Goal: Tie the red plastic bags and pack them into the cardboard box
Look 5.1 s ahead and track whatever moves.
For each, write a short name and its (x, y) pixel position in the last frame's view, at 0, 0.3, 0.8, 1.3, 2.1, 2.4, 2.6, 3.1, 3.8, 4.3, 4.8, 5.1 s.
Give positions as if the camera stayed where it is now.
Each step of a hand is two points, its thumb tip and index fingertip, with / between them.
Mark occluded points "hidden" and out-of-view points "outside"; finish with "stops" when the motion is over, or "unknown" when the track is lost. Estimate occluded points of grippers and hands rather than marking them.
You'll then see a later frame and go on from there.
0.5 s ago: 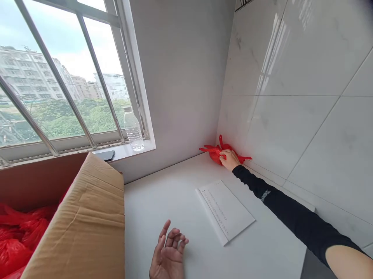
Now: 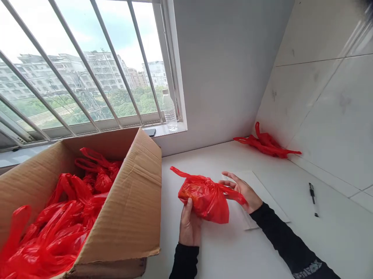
tied red plastic bag: (204, 198) (207, 208) (215, 208) (208, 202) (204, 201) (206, 198) (205, 197) (208, 198) (209, 201) (211, 202) (206, 199) (206, 199)
left hand: (191, 198)/(193, 190) (199, 200)/(199, 193) (209, 205)/(207, 199) (212, 207)/(210, 193) (200, 201)/(201, 196) (203, 205)/(204, 197) (206, 205)/(203, 196) (206, 205)/(203, 195) (208, 206)/(205, 197) (211, 207)/(208, 200) (203, 204)/(201, 196) (203, 203)/(201, 196)
right hand: (232, 175)/(223, 174) (221, 195)/(214, 185) (221, 194)/(217, 189) (218, 207)/(209, 195) (216, 202)/(211, 192) (217, 199)/(215, 194) (218, 201)/(214, 187) (218, 201)/(215, 195) (216, 204)/(213, 198) (218, 200)/(214, 198) (219, 200)/(212, 192) (219, 198)/(216, 198)

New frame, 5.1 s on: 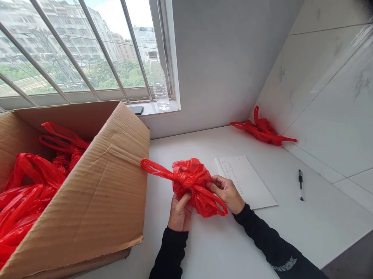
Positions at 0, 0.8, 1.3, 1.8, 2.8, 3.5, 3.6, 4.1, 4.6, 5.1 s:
tied red plastic bag: (195, 186) (197, 187) (197, 191) (196, 187) (200, 187) (195, 186) (195, 185) (201, 179) (210, 175) (204, 184)
left hand: (192, 190)/(190, 182) (194, 191)/(192, 182) (195, 191)/(194, 183) (192, 190)/(191, 181) (199, 193)/(197, 184) (195, 191)/(192, 183) (195, 190)/(192, 181) (194, 191)/(197, 176) (195, 188)/(197, 179) (203, 193)/(198, 180)
right hand: (209, 184)/(205, 185) (209, 184)/(209, 185) (211, 183)/(211, 184) (208, 188)/(206, 178) (208, 186)/(209, 182) (213, 181)/(204, 178) (215, 178)/(206, 170) (206, 188)/(204, 173) (218, 176)/(212, 170) (211, 182)/(208, 179)

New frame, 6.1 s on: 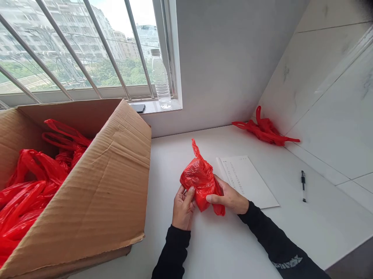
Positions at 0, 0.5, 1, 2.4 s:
left hand: (195, 186)/(192, 175) (205, 193)/(198, 179) (200, 189)/(199, 182) (196, 186)/(201, 182)
right hand: (208, 198)/(202, 179) (208, 189)/(204, 178) (209, 195)/(204, 177) (210, 186)/(206, 177)

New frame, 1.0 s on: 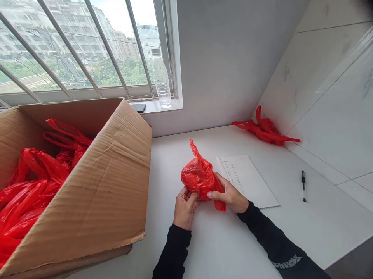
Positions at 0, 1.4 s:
right hand: (209, 194)/(204, 176) (211, 185)/(206, 177)

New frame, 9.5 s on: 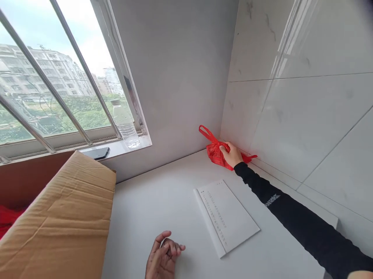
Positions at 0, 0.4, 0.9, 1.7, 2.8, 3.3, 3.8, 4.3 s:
tied red plastic bag: (220, 154) (180, 234) (172, 231) (191, 267) (187, 263) (186, 260) (195, 243) (186, 242)
right hand: (222, 147)/(221, 145) (189, 203)/(184, 199) (188, 235)/(185, 225) (190, 231)/(185, 228) (191, 232)/(185, 224) (189, 234)/(183, 224) (199, 215)/(194, 215) (190, 234)/(188, 216)

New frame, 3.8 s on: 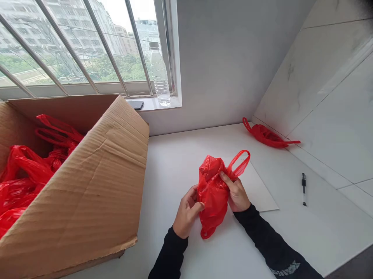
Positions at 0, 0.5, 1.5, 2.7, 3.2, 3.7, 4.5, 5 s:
tied red plastic bag: (213, 192) (205, 189) (205, 190) (200, 189) (200, 192) (200, 189) stops
left hand: (206, 201)/(206, 183) (199, 192)/(196, 182) (201, 193)/(199, 183) (193, 190)/(185, 184) (194, 190)/(186, 184) (196, 192)/(187, 182) (197, 191)/(189, 179) (199, 195)/(187, 177)
right hand: (221, 173)/(214, 172) (211, 184)/(208, 171) (208, 188)/(209, 171) (208, 192)/(206, 173) (206, 190)/(204, 176) (206, 191)/(207, 170) (206, 187)/(208, 169) (204, 193)/(207, 169)

